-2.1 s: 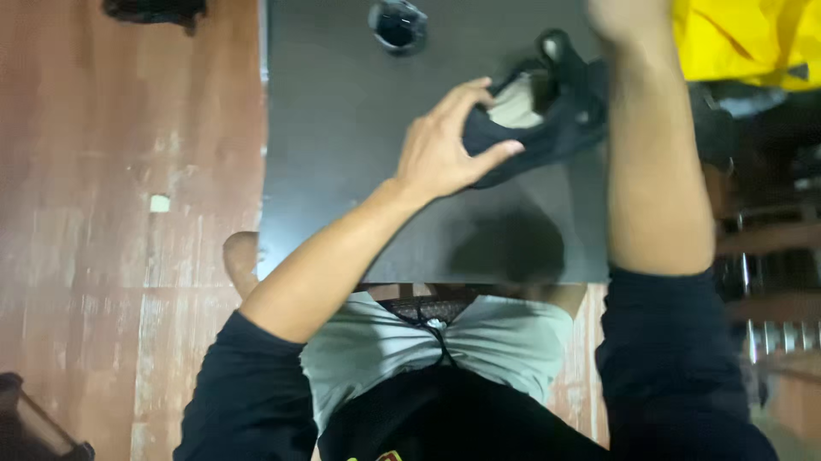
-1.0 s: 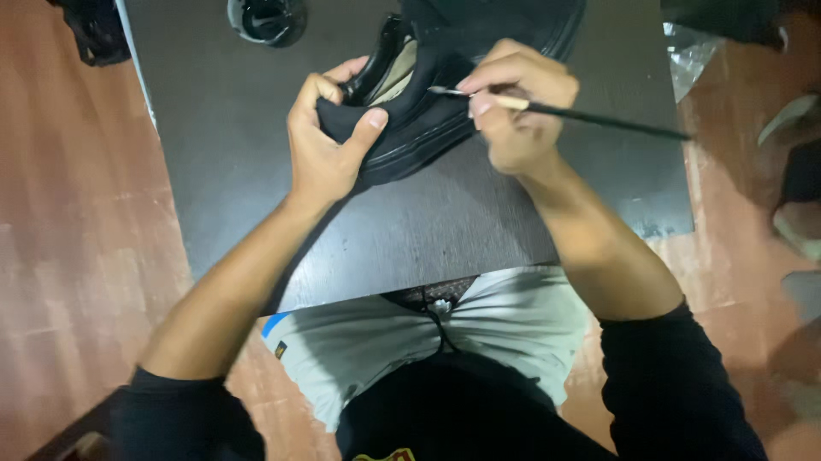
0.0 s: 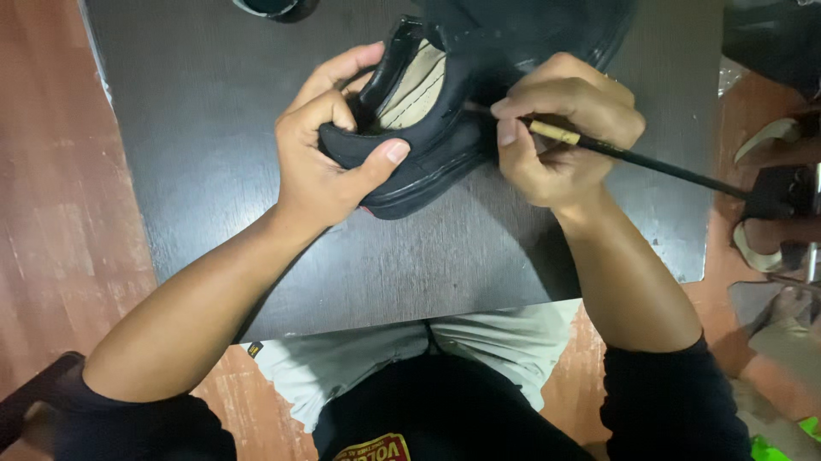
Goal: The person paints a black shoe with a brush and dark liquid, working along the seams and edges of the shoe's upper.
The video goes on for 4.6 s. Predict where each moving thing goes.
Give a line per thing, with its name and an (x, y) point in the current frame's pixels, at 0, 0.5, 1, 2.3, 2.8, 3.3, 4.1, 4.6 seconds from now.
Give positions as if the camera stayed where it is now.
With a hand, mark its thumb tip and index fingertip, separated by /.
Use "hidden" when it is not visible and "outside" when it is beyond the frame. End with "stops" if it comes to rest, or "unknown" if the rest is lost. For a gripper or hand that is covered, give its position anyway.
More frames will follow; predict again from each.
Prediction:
black sneaker: (481, 79) (482, 82) (484, 74) (488, 78) (476, 90) (467, 93) (468, 95) (403, 259)
long black-handled paintbrush: (608, 150) (603, 172) (612, 161) (615, 180) (598, 234) (581, 233) (605, 158) (663, 199)
left hand: (398, 141)/(345, 148) (399, 138)/(349, 145) (400, 141)/(350, 145) (374, 120)/(352, 145) (373, 124)/(348, 154) (373, 121)/(348, 154) (364, 113)/(347, 151) (270, 224)/(318, 218)
right hand: (500, 106)/(498, 112) (482, 131)/(474, 132) (501, 99)/(494, 100) (492, 137)/(486, 141) (470, 167)/(458, 163) (466, 158)/(464, 153) (504, 115)/(497, 105) (580, 157)/(558, 139)

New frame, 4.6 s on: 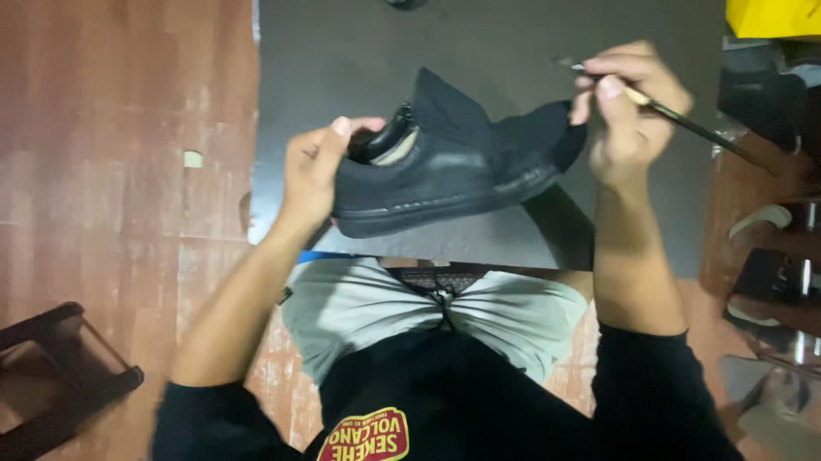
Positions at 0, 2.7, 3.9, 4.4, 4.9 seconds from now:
black sneaker: (455, 164) (493, 194) (529, 195) stops
long black-handled paintbrush: (667, 115) hidden (588, 293) (587, 312) (572, 316)
left hand: (353, 121)/(384, 131) (429, 264)/(373, 187) (443, 253)/(390, 190) (445, 255)/(388, 193) (443, 247)/(390, 190)

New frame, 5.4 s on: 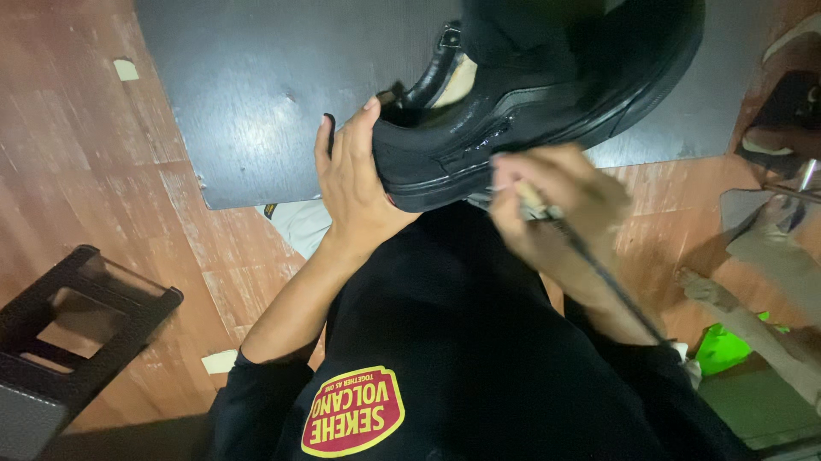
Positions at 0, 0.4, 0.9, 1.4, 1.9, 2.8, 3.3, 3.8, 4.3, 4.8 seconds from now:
black sneaker: (536, 92) (539, 95) (541, 97) (539, 96) (542, 94) (521, 104) (527, 94) (536, 105) (551, 101) (550, 97)
long black-handled paintbrush: (577, 245) (549, 248) (584, 249) (575, 249) (604, 232) hidden hidden hidden (665, 224) (609, 244)
left hand: (447, 172)/(374, 104) (439, 171)/(373, 107) (442, 173)/(374, 109) (443, 173)/(372, 107) (445, 178)/(375, 108) (449, 174)/(378, 105) (453, 174)/(381, 96) (453, 178)/(384, 108) stops
right hand: (509, 178)/(502, 168) (479, 184)/(473, 176) (501, 190)/(502, 177) (504, 190)/(500, 183) (537, 152)/(533, 142) (594, 56)/(596, 53) unknown

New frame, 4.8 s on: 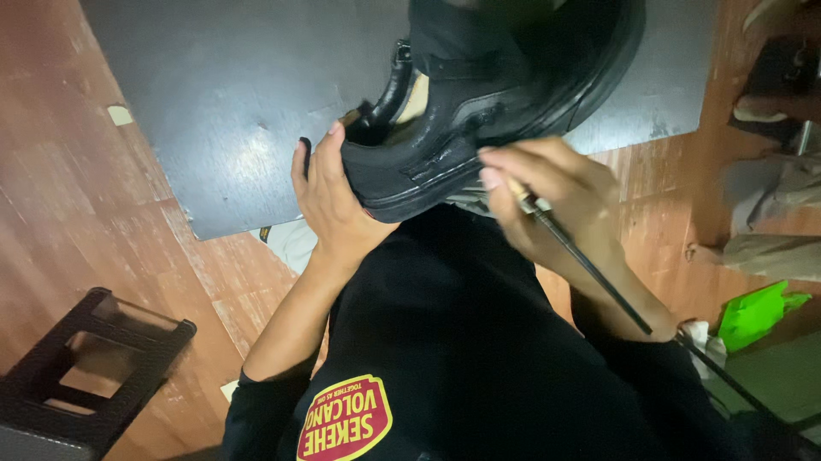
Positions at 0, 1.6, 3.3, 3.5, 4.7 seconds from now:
long black-handled paintbrush: (557, 233) (517, 273) hidden hidden (522, 259)
right hand: (494, 167)/(492, 154) (449, 215)/(445, 199) outside/(530, 39) (538, 132)/(529, 129) (465, 216)/(462, 201)

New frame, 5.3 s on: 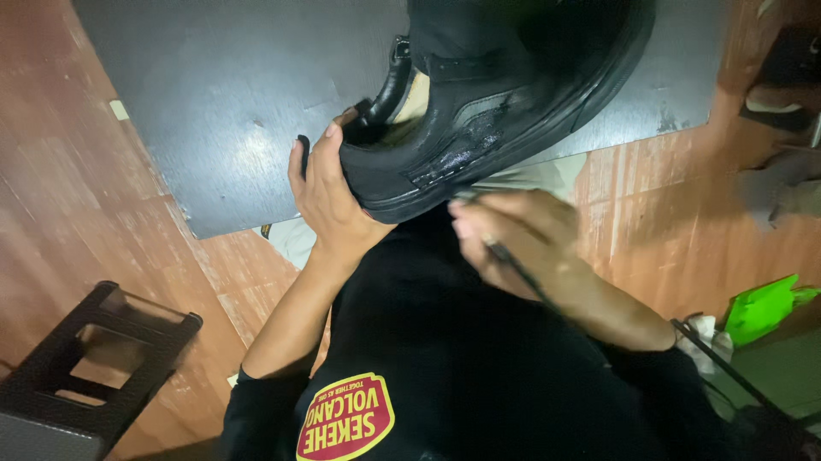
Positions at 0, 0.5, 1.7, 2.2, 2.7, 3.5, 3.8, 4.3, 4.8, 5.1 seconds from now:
black sneaker: (498, 97) (496, 97) (480, 108) (429, 118) (446, 132) (457, 139) (460, 139) (456, 135) stops
long black-handled paintbrush: (516, 266) (587, 249) (712, 60) (693, 64) (673, 68) (622, 240) (641, 222) (640, 235) (588, 256) (644, 219)
left hand: (414, 178)/(334, 128) (411, 171)/(333, 130) (409, 177)/(333, 130) (395, 211)/(288, 155) (386, 202)/(303, 172) (376, 200)/(310, 188) (375, 199)/(310, 188) (381, 195)/(307, 184) stops
right hand: (457, 227)/(457, 212) (522, 204)/(515, 176) (591, 21)/(600, 25) unknown

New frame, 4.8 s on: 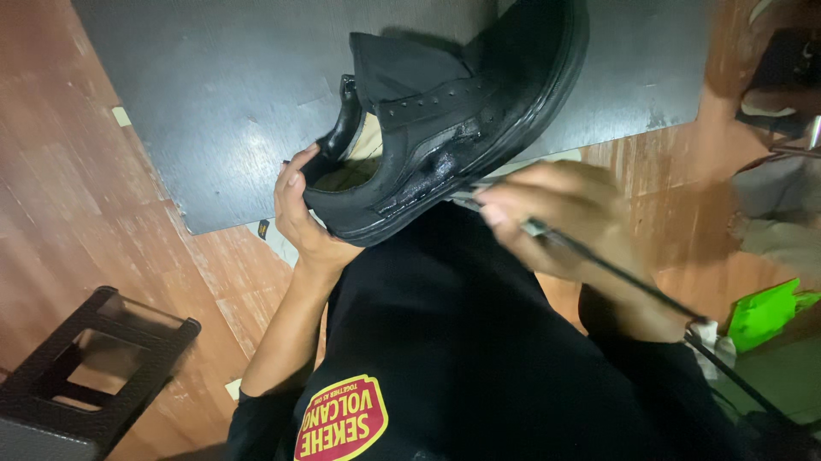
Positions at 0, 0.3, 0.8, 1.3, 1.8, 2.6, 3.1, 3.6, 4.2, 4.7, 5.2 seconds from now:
black sneaker: (446, 128) (448, 127) (446, 129) (448, 131) (447, 131) (443, 128) (435, 122) (422, 123) (440, 119) stops
long black-handled paintbrush: (577, 248) (633, 211) (660, 203) (655, 187) (592, 217) (562, 220) (532, 78) outside (519, 227) (515, 227) (514, 238)
left hand: (374, 194)/(298, 176) (375, 190)/(298, 175) (374, 195)/(295, 178) (369, 194)/(300, 182) (365, 195)/(297, 180) (365, 195)/(291, 173) (373, 181)/(284, 161) (385, 202)/(281, 157) (408, 216)/(293, 163) (409, 217)/(291, 160) (409, 213)/(295, 157)
right hand: (498, 209)/(491, 194) (549, 155)/(542, 149) (566, 131)/(551, 139) (555, 125)/(543, 132) (514, 167)/(516, 191) (492, 163)/(478, 149) unknown

